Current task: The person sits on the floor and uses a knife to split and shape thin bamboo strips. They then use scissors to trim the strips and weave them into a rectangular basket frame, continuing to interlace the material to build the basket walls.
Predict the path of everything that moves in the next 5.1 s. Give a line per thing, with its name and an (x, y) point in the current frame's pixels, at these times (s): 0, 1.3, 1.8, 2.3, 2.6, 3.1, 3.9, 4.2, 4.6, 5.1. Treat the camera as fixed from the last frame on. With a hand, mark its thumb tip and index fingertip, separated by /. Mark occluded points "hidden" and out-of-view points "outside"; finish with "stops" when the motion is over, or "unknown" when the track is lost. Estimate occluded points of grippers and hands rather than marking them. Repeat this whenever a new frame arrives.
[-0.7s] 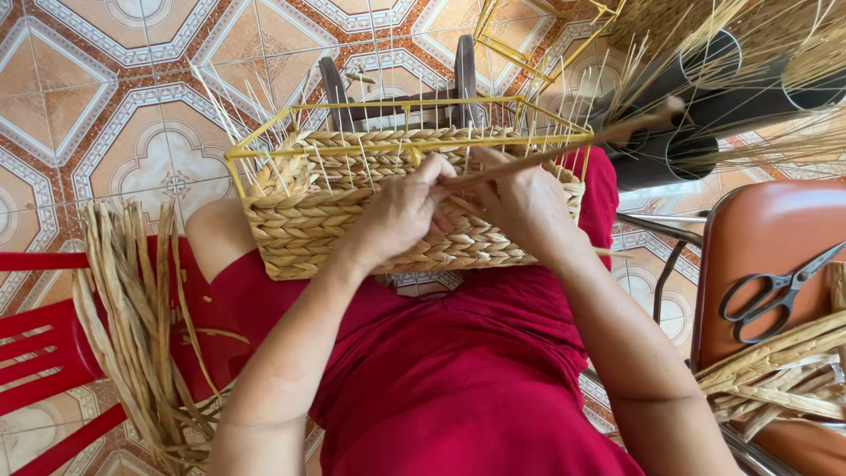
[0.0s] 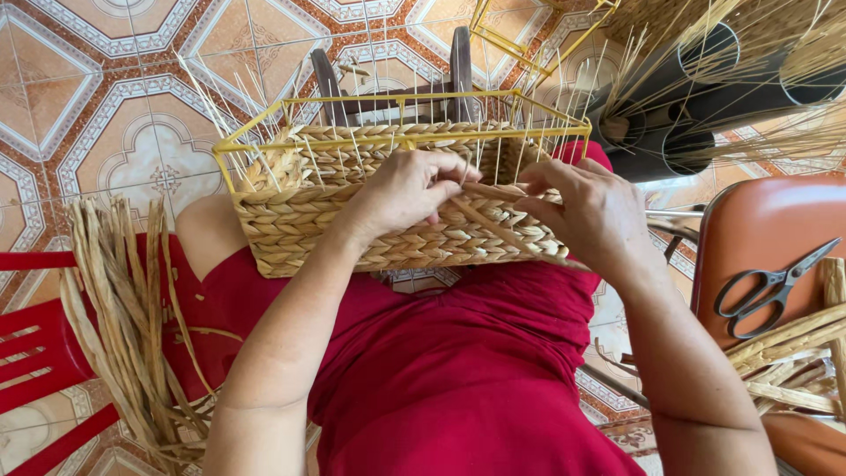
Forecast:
short dried water hyacinth weaving strand: (509, 197) (485, 168) (533, 188) (528, 192) (537, 196) (541, 125) (548, 193) (545, 198) (558, 161) (550, 189)
left hand: (459, 187)/(470, 186) (459, 184)/(459, 185) (481, 178)/(487, 179) (467, 174)/(466, 158) (498, 188)/(496, 184) (477, 170)/(478, 172) (479, 163)/(482, 156) (505, 189)/(506, 178) (504, 174)/(503, 174) (519, 171)/(525, 176)
right hand: (519, 203)/(532, 179) (479, 180)/(483, 170) (534, 189)/(552, 179) (537, 222)/(553, 208) (540, 202)/(547, 194) (504, 177)/(501, 170) (567, 201)/(582, 193) (553, 216)/(557, 207) (529, 176)/(529, 160) (565, 186)/(583, 172)

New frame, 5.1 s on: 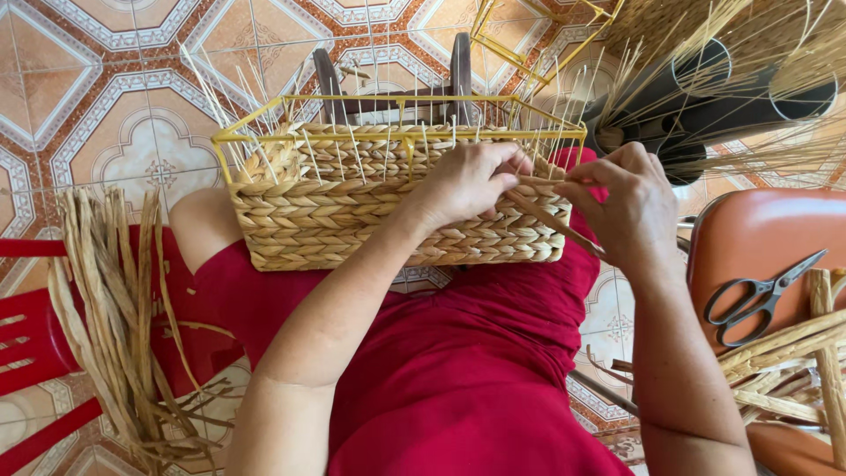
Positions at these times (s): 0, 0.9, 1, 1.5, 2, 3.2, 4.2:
short dried water hyacinth weaving strand: (545, 189) (507, 232) (507, 232) (507, 232) (507, 232) (547, 221) (552, 248)
long dried water hyacinth strand: hidden hidden hidden (123, 247) (420, 267) (699, 263) (717, 253)
left hand: (515, 173)/(521, 178) (137, 269)/(126, 267) (154, 283)/(134, 283) (125, 256)/(129, 249) (405, 287)/(405, 263) (506, 188)/(504, 182) (499, 202)/(498, 203)
right hand: (560, 189)/(577, 176) (642, 198)/(635, 193) (649, 201)/(640, 194) (620, 216)/(610, 199) (577, 221)/(555, 204) (548, 189)/(551, 177) (507, 187)/(516, 180)

